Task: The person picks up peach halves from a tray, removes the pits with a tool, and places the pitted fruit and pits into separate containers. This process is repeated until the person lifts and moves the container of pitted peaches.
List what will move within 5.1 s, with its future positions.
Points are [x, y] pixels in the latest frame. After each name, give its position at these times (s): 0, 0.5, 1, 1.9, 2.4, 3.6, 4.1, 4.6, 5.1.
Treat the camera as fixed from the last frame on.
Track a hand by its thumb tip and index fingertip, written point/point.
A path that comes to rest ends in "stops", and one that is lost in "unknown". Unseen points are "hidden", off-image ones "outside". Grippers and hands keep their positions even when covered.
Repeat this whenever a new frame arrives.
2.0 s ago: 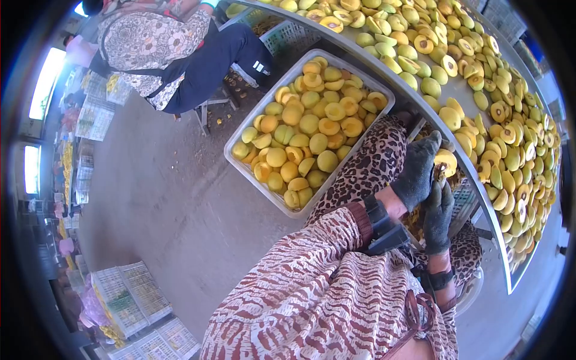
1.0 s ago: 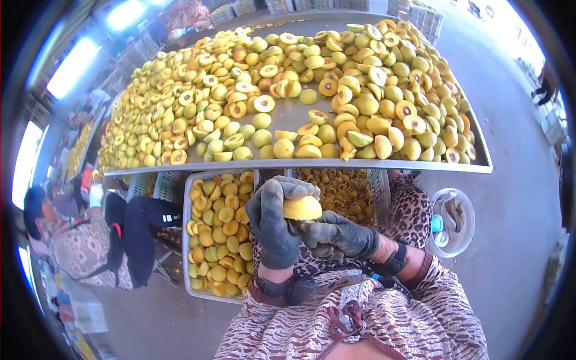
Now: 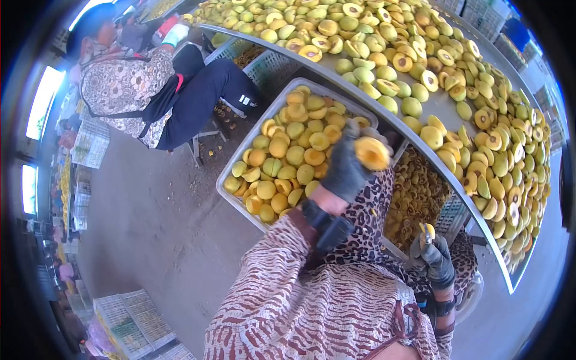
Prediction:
pitting tool: [427, 232] [421, 215] [419, 211] [433, 218] [442, 221] [460, 202] [445, 208] [439, 219] [412, 219]
yellow-green peach half: [411, 107] [411, 107] [411, 107] [411, 107] [416, 106] [465, 185] [457, 197] [443, 209] hidden
left hand: [348, 123]/[374, 135] [349, 109]/[345, 99] [368, 127]/[362, 124] [355, 97]/[350, 93] [418, 110]/[417, 98] [456, 173]/[467, 168] [460, 165]/[463, 188] [456, 169]/[460, 202] [234, 180]/[233, 174]
right hand: [431, 251]/[417, 250] [423, 224]/[416, 233] [420, 220]/[414, 223] [416, 232]/[419, 229] [437, 227]/[441, 228] [452, 207]/[452, 203] [445, 217]/[436, 223] [438, 237]/[424, 237] [410, 235]/[406, 229]

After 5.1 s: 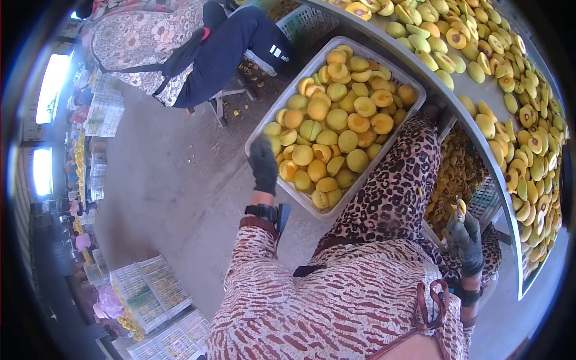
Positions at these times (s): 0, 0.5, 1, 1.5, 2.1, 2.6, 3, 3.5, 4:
pitting tool: [460, 208] [468, 202] [454, 204] [452, 213] [450, 208] [451, 193] [449, 201] [438, 175] [445, 189]
white plastic crate of pitted peaches: [335, 126] [335, 126] [335, 126] [335, 126] [335, 126] [335, 126] [335, 126] [335, 113] [418, 90]
pale yellow peach half: hidden [287, 134] [270, 120] [286, 122] [272, 128] hidden hidden hidden hidden
left hand: [267, 142]/[265, 135] [290, 136]/[283, 133] [268, 122]/[270, 119] [280, 125]/[284, 122] [291, 143]/[288, 137] [290, 145]/[289, 144] [289, 129]/[290, 137] [282, 103]/[273, 111] [306, 141]/[288, 115]
right hand: [457, 225]/[451, 217] [460, 219]/[463, 202] [446, 223]/[451, 204] [444, 232]/[451, 214] [442, 233]/[445, 218] [445, 212]/[451, 192] [446, 223]/[450, 202] [435, 188]/[440, 174] [443, 202]/[449, 192]

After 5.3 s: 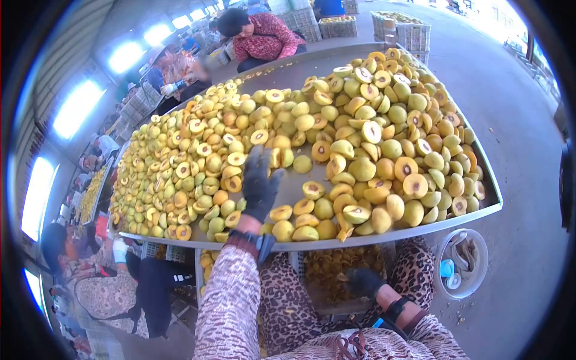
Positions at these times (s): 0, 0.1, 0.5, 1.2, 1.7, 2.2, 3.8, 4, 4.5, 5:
pitting tool: [343, 277] [342, 277] [339, 274] [331, 269] [328, 288] [321, 290] [294, 304] [314, 291] [313, 278] [307, 291]
yellow peach half: hidden hidden hidden [311, 278] [313, 287] [307, 288] [214, 311] hidden hidden hidden
left hand: [281, 173]/[269, 149] [314, 150]/[312, 131] [319, 159]/[312, 149] [299, 275]/[310, 261] [294, 285]/[312, 269] [291, 284]/[308, 274] [200, 309]/[211, 304] [203, 318]/[205, 315] [217, 309]/[203, 303] [203, 297]/[196, 296]
right hand: [343, 283]/[345, 280] [342, 283]/[344, 282] [339, 287]/[341, 282] [324, 280]/[319, 274] [324, 301]/[332, 299] [315, 300]/[322, 292] [292, 324]/[299, 310] [313, 306]/[320, 300] [313, 294]/[315, 289] [298, 305]/[294, 291]

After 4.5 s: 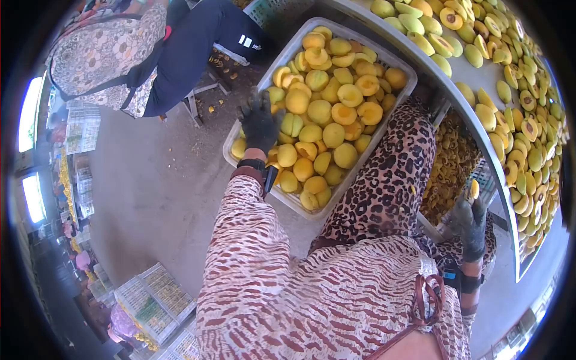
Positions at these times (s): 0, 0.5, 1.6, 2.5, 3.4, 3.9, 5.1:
pitting tool: [473, 190] [518, 228] hidden [483, 215] hidden hidden [460, 214]
yellow-green peach half: hidden hidden hidden [495, 203] [506, 235] [493, 262] hidden
left hand: [281, 110]/[266, 92] [280, 83]/[265, 76] [509, 218]/[524, 207] [494, 185]/[501, 187] [524, 216]/[513, 227] [516, 244]/[502, 256] [389, 105]/[395, 98]
right hand: [460, 202]/[459, 197] [500, 231]/[511, 217] [517, 226]/[506, 218] [475, 222]/[475, 216] [464, 212]/[472, 196] [450, 253]/[455, 226] [447, 219]/[451, 213]

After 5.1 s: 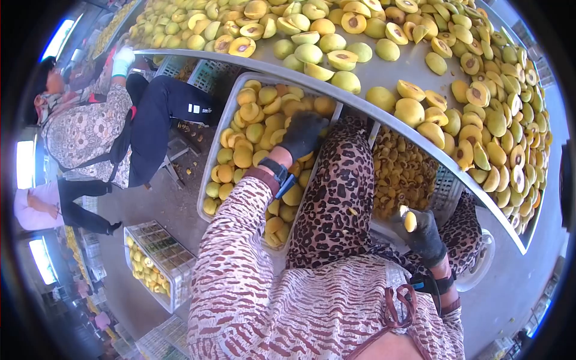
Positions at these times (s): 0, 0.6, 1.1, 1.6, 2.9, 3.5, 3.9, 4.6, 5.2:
pitting tool: [409, 220] [406, 214] [411, 195] [408, 200] [441, 184] [455, 202] [433, 204] [414, 208] [414, 194]
orange-yellow peach half: [410, 90] [410, 90] [410, 90] [410, 90] [457, 172] [472, 201] [431, 183] [418, 182] [410, 181]
left hand: [320, 135]/[325, 125] [318, 128]/[317, 120] [323, 124]/[316, 123] [288, 86]/[287, 84] [444, 150]/[459, 149] [460, 208]/[475, 185] [426, 180]/[432, 163] [398, 158]/[420, 156] [388, 153]/[410, 157]
right hand: [394, 229]/[398, 222] [401, 222]/[404, 217] [407, 204]/[410, 198] [411, 209]/[414, 212] [428, 194]/[426, 186] [435, 206]/[433, 201] [431, 217]/[432, 215] [408, 218]/[410, 220] [409, 205]/[412, 208]

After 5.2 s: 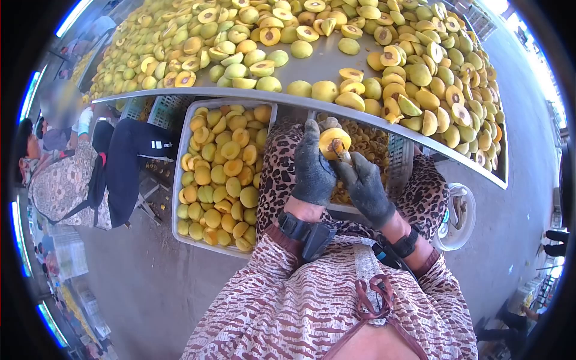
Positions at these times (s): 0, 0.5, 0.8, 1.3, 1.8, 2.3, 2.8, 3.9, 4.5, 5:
pitting tool: [342, 153] [353, 157] [361, 157] [358, 171] [352, 168] [347, 166] [336, 169] [333, 179] [341, 150] hidden
white plastic crate of pitted peaches: [222, 175] [222, 175] [222, 175] [222, 175] [222, 175] [222, 175] [227, 169] [226, 167] [226, 166] [236, 148]
orange-yellow peach half: [334, 143] [350, 145] [354, 148] [361, 154] [366, 171] hidden hidden hidden hidden hidden
left hand: [305, 126]/[329, 124] [333, 134]/[343, 130] [334, 130]/[349, 130] [353, 126]/[363, 135] [359, 132]/[371, 157] [179, 136]/[188, 135] [203, 140]/[199, 138] [191, 132]/[185, 128] [209, 130]/[193, 116] [199, 109]/[194, 109]
right hand: [340, 164]/[346, 167] [351, 166]/[350, 160] [359, 172]/[353, 154] [360, 170]/[350, 181] [366, 186]/[355, 187] [347, 172]/[352, 182] [339, 170]/[339, 186] [334, 195]/[336, 186] [337, 160]/[346, 159] [393, 176]/[401, 167]

